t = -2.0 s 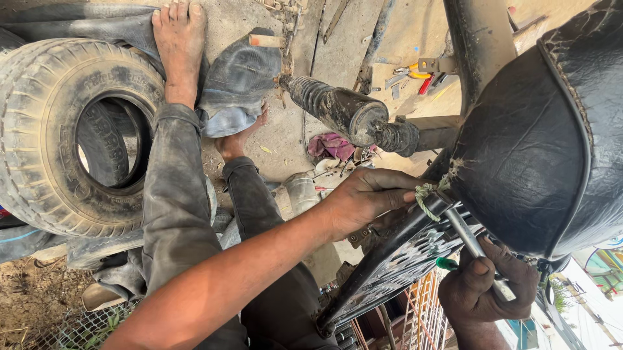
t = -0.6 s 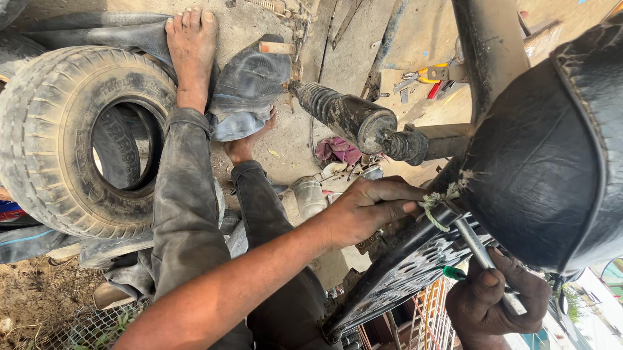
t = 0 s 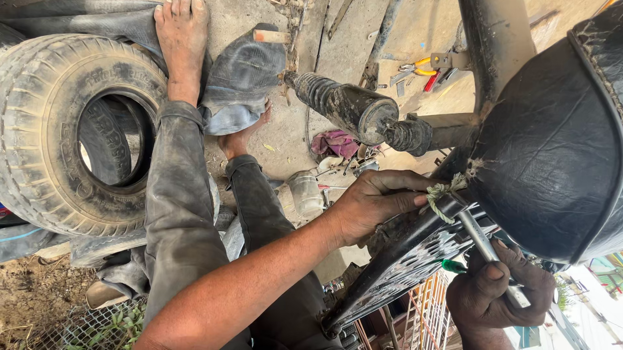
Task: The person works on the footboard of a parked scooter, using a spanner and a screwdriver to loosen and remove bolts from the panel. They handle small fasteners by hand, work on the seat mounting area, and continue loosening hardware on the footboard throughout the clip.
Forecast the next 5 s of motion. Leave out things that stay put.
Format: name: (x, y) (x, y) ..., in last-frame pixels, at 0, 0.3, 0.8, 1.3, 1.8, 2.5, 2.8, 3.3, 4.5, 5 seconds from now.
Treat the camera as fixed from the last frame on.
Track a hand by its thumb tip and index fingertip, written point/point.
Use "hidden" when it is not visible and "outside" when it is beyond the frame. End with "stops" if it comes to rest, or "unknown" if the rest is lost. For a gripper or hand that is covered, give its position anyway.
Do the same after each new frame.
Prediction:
silver tubular socket spanner: (490, 256) (488, 263) (483, 251) (505, 255) (486, 249) (494, 248) (473, 248) (491, 247) (484, 247) (460, 248)
green-handled screwdriver: (471, 271) (475, 272) (459, 280) (443, 287) (425, 295) (434, 310) (607, 257) (444, 304) (403, 313) (584, 249)
left hand: (422, 199)/(436, 189) (402, 203)/(432, 197) (402, 197)/(430, 190) (411, 192)/(432, 178) (413, 191)/(428, 179) (420, 189)/(437, 182) (418, 187)/(438, 183) (414, 193)/(434, 178) (413, 186)/(427, 176) (413, 187)/(435, 181)
right hand: (500, 269)/(506, 265) (494, 279)/(498, 262) (473, 258)/(486, 241) (506, 261)/(514, 252) (506, 261)/(491, 240) (527, 255)/(497, 283) (444, 284)/(466, 278) (518, 264)/(504, 292) (526, 260)/(509, 294) (440, 282)/(455, 283)

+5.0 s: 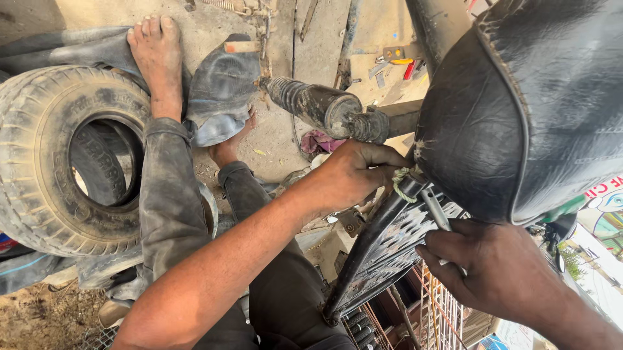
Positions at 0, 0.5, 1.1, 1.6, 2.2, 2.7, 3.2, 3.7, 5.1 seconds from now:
silver tubular socket spanner: (443, 226) (456, 222) (455, 225) (465, 214) (465, 213) (457, 225) (467, 219) (464, 221) (461, 219)
green-handled screwdriver: (555, 211) (445, 260) (434, 272) (425, 283) (461, 260) (444, 262) (455, 265) (449, 266) (450, 267)
silver ring spanner: hidden hidden (396, 160) (398, 165) (397, 161) (401, 164) (407, 161) (399, 161) (381, 164)
left hand: (392, 172)/(412, 164) (403, 171)/(417, 160) (410, 172)/(423, 168) (410, 178)/(426, 162) (408, 177)/(425, 163) (408, 175)/(425, 164) (409, 175)/(425, 164) (405, 175)/(418, 168) (406, 170)/(417, 171)
right hand: (427, 260)/(442, 259) (458, 243)/(470, 268) (443, 251)/(452, 260) (462, 241)/(463, 261) (454, 246)/(457, 255) (451, 247)/(460, 263) (463, 242)/(475, 267) (470, 241)/(485, 269) (465, 240)/(477, 267)

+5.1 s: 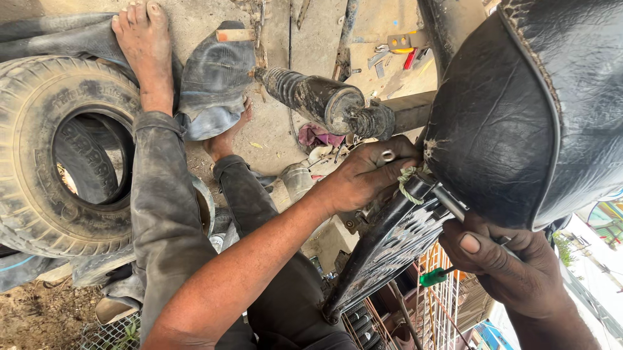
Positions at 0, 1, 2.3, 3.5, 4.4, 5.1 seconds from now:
silver tubular socket spanner: (467, 218) (471, 221) (472, 221) (471, 222) (438, 247) (428, 232)
silver ring spanner: (384, 160) (389, 163) (395, 165) (397, 169) (362, 156) (232, 162)
left hand: (410, 167)/(421, 167) (411, 169)/(428, 162) (405, 180)/(428, 161) (405, 182)/(428, 166) (387, 164)/(398, 162) (240, 165)/(254, 157)
right hand: (472, 241)/(484, 268) (475, 242)/(481, 267) (480, 241)/(495, 272) (483, 244)/(494, 270) (389, 269)/(402, 260) (399, 175)/(420, 168)

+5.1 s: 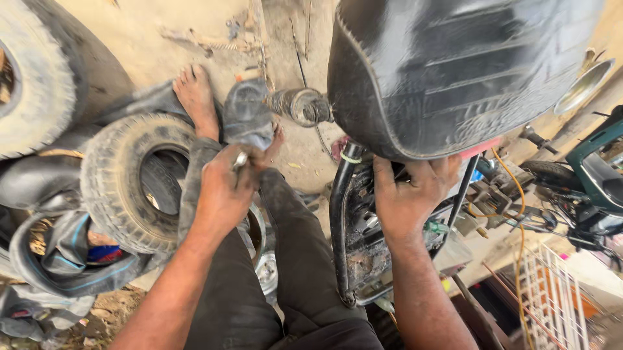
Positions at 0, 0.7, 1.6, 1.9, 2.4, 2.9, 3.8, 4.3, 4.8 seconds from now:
silver tubular socket spanner: (406, 201) (394, 187) stops
green-handled screwdriver: hidden (416, 222) (431, 236) stops
silver ring spanner: (239, 162) hidden outside outside outside outside outside outside outside
left hand: (246, 163)/(256, 157) (251, 187)/(255, 180) outside outside outside outside outside outside outside/(455, 346)
right hand: (376, 155)/(392, 146) (396, 230)/(408, 219) outside outside outside outside outside outside outside

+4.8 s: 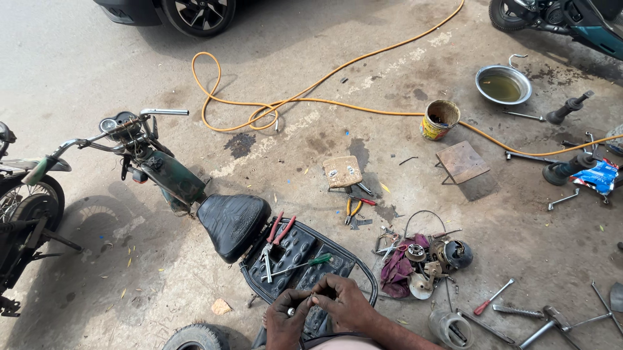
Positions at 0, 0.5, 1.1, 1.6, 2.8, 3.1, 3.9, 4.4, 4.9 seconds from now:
silver ring spanner: (290, 312) (290, 314) (294, 315) hidden (294, 314) (295, 316) (295, 322) stops
long dark bolt: (312, 296) (312, 298) (313, 301) hidden hidden hidden (320, 307) stops
left hand: (312, 300)/(311, 295) (311, 301)/(309, 297) (314, 304)/(311, 299) (316, 297)/(315, 293) (313, 302)/(310, 297) (313, 303)/(312, 299) (316, 313)/(315, 307) stops
right hand: (315, 301)/(319, 295) (310, 295)/(318, 300) (312, 299)/(322, 304) (315, 293)/(329, 301) (325, 265)/(321, 265) (464, 165)/(472, 120) (323, 307)/(328, 306) (320, 313)/(323, 307) (319, 300)/(321, 315)

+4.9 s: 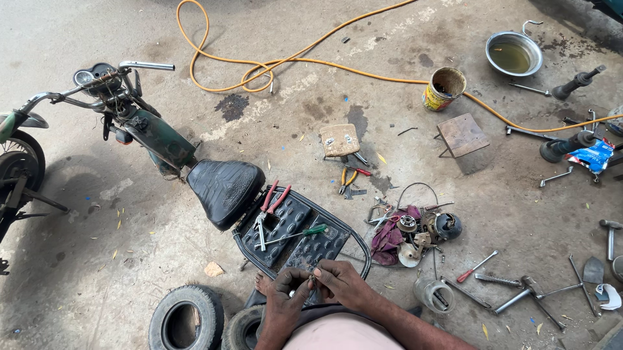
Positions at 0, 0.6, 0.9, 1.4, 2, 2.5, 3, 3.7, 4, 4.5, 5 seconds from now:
silver ring spanner: (292, 295) (293, 296) (295, 296) (295, 295) (298, 294) (298, 295) (300, 297) (298, 302) (295, 301) (289, 288) (325, 268)
long dark bolt: (313, 276) (314, 279) (314, 278) (316, 278) (318, 278) (318, 278) (320, 279) (338, 258) (342, 258) hidden hidden
left hand: (312, 282)/(310, 278) (312, 285)/(311, 281) (315, 285)/(312, 280) (315, 285)/(312, 283) (318, 284)/(316, 280) (317, 284)/(314, 280) (319, 287)/(315, 284) (315, 288)/(315, 287) (312, 284)/(313, 287) (272, 259)/(284, 257) (266, 257)/(267, 247)
right hand: (317, 271)/(318, 286) (318, 276)/(319, 290) (318, 277)/(319, 284) (318, 272)/(319, 288) (322, 276)/(323, 281) (320, 275)/(322, 287) (322, 274)/(323, 290) (341, 260)/(343, 279) (349, 253)/(350, 257) (298, 297)/(303, 294) (325, 283)/(332, 288)

